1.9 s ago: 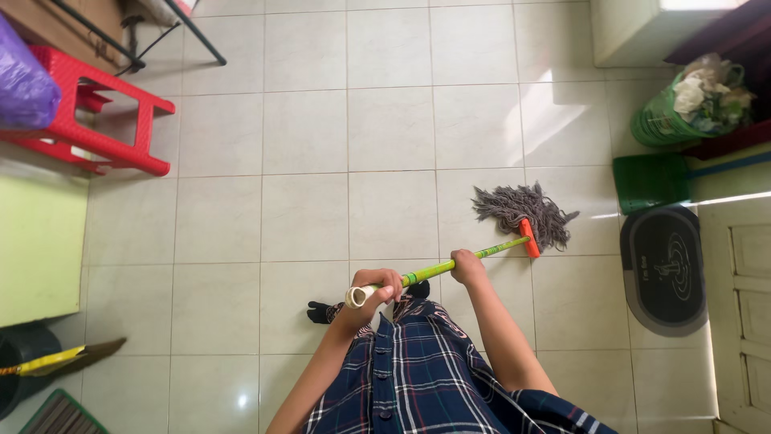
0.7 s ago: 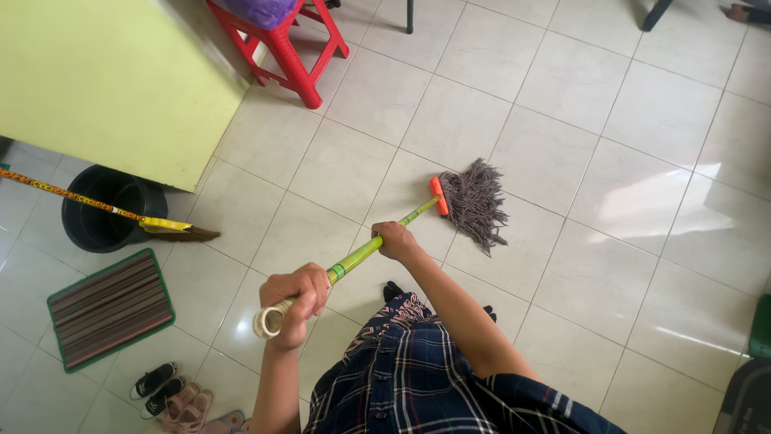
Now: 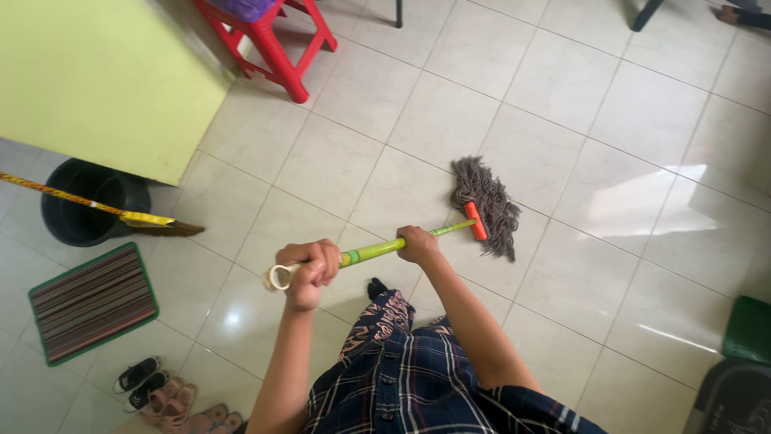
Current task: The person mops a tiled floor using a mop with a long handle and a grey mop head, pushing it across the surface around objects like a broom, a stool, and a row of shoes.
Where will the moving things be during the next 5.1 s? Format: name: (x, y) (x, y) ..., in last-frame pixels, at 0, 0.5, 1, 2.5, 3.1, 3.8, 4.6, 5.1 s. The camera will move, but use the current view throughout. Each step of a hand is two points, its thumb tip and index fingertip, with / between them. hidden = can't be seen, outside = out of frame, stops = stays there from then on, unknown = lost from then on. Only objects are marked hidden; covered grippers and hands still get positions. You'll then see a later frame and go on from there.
grey string mop with green handle: (440, 231) (538, 245) (556, 263) (382, 271) (519, 314) (455, 306) (273, 270) (291, 283)
left hand: (318, 263)/(312, 279) (461, 282)/(450, 290) (493, 306)/(474, 311) (218, 298)/(210, 306) (422, 338)/(413, 345) (349, 365)/(336, 374) (151, 406)/(149, 419) (121, 412)/(133, 430)
right hand: (401, 247)/(400, 243) (491, 264)/(491, 258) (503, 279)/(504, 272) (352, 268)/(347, 263) (478, 302)/(474, 296) (424, 293)/(419, 290) (287, 285)/(278, 281) (293, 304)/(286, 304)

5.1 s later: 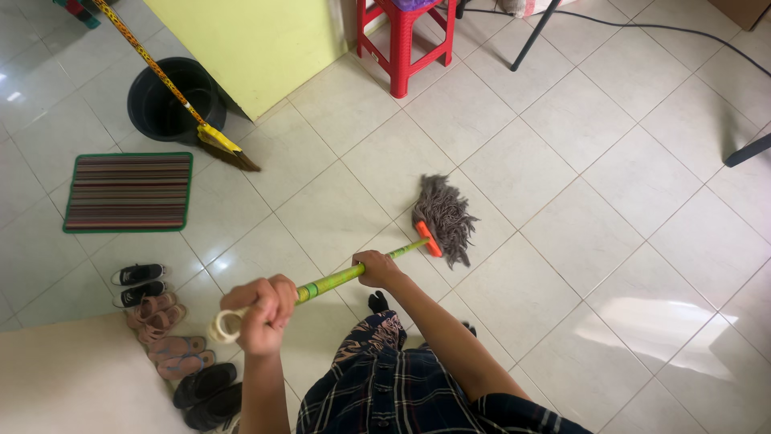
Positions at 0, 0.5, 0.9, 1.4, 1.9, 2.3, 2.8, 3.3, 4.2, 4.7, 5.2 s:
grey string mop with green handle: (400, 252) (490, 242) (515, 241) (455, 282) (412, 334) (419, 315) (457, 210) (462, 190) (360, 213) (389, 170) (427, 108)
left hand: (267, 297)/(262, 318) (409, 300)/(408, 316) (470, 324)/(463, 334) (423, 402)/(416, 416) outside outside (423, 314)/(432, 327) (433, 275)/(443, 287) (267, 289)/(276, 303) (314, 236)/(322, 247) (380, 150)/(382, 161)
right hand: (365, 274)/(358, 270) (455, 265)/(452, 260) (483, 270)/(481, 265) (425, 299)/(423, 297) (389, 345)/(385, 342) (397, 332)/(393, 326) (440, 251)/(436, 244) (444, 233)/(439, 228) (355, 253)/(347, 253) (387, 209)/(384, 203) (423, 156)/(421, 153)

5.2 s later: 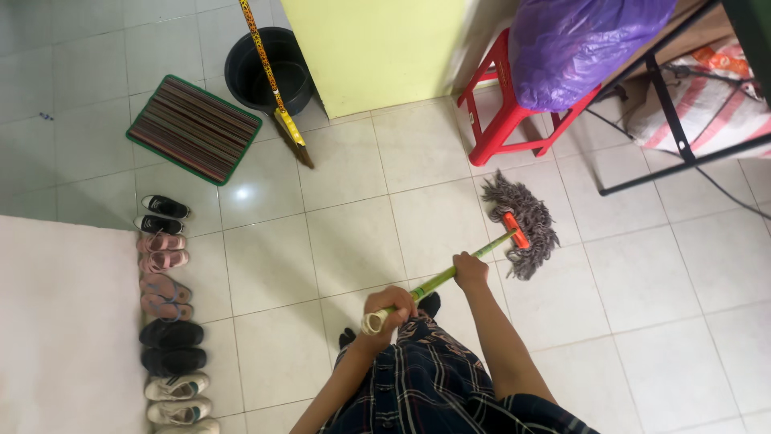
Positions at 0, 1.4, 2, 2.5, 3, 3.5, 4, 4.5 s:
grey string mop with green handle: (483, 251) (329, 269) (400, 253) (482, 224) (457, 226) (358, 225) (358, 237) (392, 278)
left hand: (406, 312)/(403, 318) (185, 362)/(188, 377) (265, 298)/(272, 313) (408, 269)/(411, 276) (379, 262)/(379, 277) (249, 264)/(245, 278) (214, 221)/(208, 236) (294, 277)/(290, 285)
right hand: (458, 271)/(458, 265) (319, 287)/(314, 283) (373, 268)/(371, 264) (454, 246)/(454, 242) (420, 243)/(428, 243) (340, 247)/(337, 244) (338, 246)/(336, 244) (364, 280)/(374, 269)

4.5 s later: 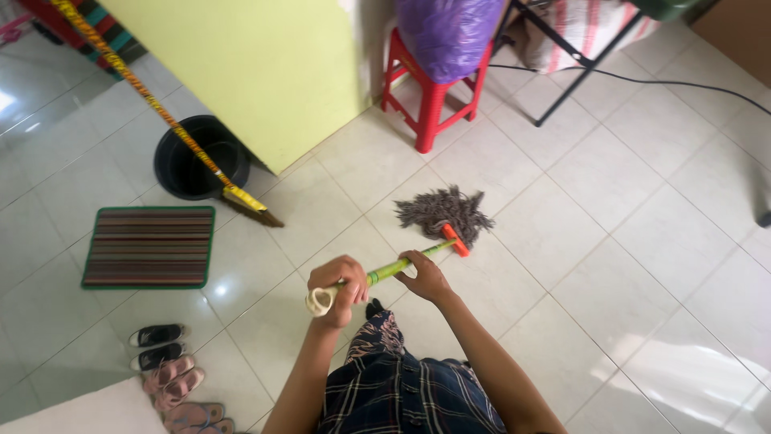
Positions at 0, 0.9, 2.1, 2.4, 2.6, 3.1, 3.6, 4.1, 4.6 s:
grey string mop with green handle: (426, 253) (520, 308) (472, 248) (441, 203) (427, 171) (415, 146) (464, 190) (467, 214) (421, 181)
left hand: (357, 280)/(354, 293) (562, 365)/(562, 352) (520, 310)/(514, 295) (481, 262)/(481, 250) (456, 227)/(457, 215) (444, 201)/(442, 190) (515, 238)/(510, 230) (528, 258)/(526, 249) (464, 221)/(463, 213)
right hand: (397, 275)/(401, 261) outside (620, 376)/(606, 380) (557, 307)/(545, 309) (519, 255)/(506, 257) (503, 214)/(492, 214) (618, 259)/(608, 261) (651, 290)/(637, 297) (554, 236)/(541, 240)

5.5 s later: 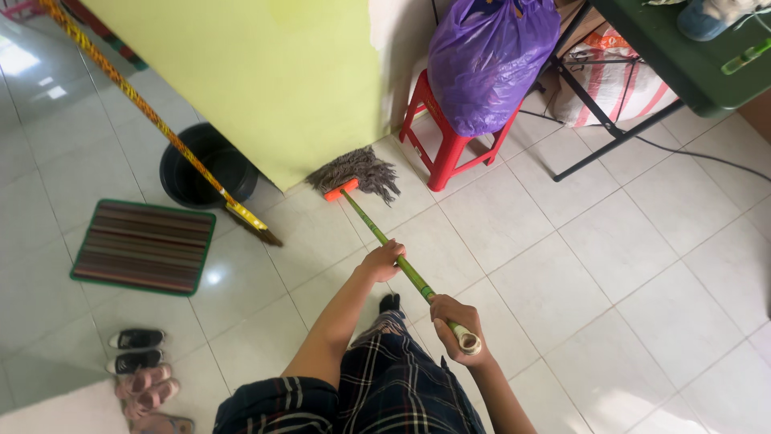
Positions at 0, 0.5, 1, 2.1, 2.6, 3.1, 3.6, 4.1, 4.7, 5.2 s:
grey string mop with green handle: (372, 227) (432, 311) (438, 341) (326, 263) (335, 289) (388, 356) (391, 359) (348, 316) (322, 268) (351, 306)
left hand: (401, 267)/(401, 257) (470, 339)/(464, 325) (493, 379)/(483, 362) (370, 288)/(367, 277) (378, 317)/(376, 306) (439, 383)/(437, 369) (443, 390)/(441, 378) (389, 340)/(391, 331) (350, 293)/(356, 287) (381, 331)/(384, 324)
right hand: (437, 322)/(442, 329) outside outside (387, 362)/(390, 364) (400, 414)/(400, 416) outside outside outside (385, 372)/(382, 378) outside

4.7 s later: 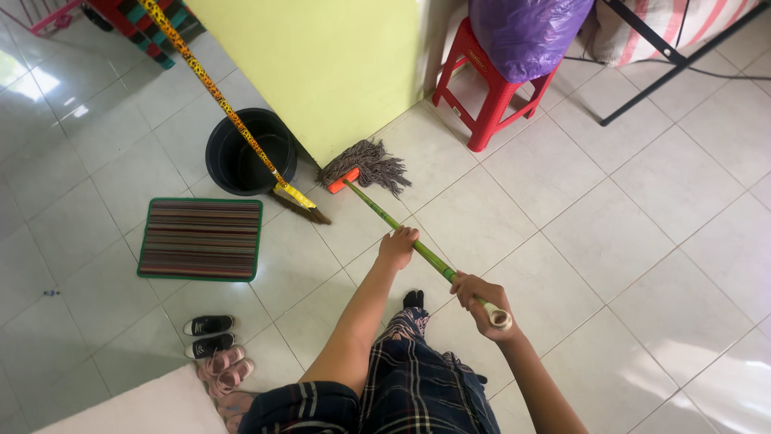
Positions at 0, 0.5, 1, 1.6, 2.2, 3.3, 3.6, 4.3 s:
grey string mop with green handle: (385, 217) (421, 249) (498, 329) (553, 384) (522, 323) (492, 276) (533, 333) outside
left hand: (408, 247)/(413, 240) (445, 279)/(448, 271) (523, 357)/(524, 349) (573, 433)/(581, 426) (531, 360)/(537, 356) (494, 312)/(510, 304) (531, 366)/(548, 360) outside
right hand: (474, 301)/(471, 308) (520, 363)/(517, 366) outside outside outside outside outside outside

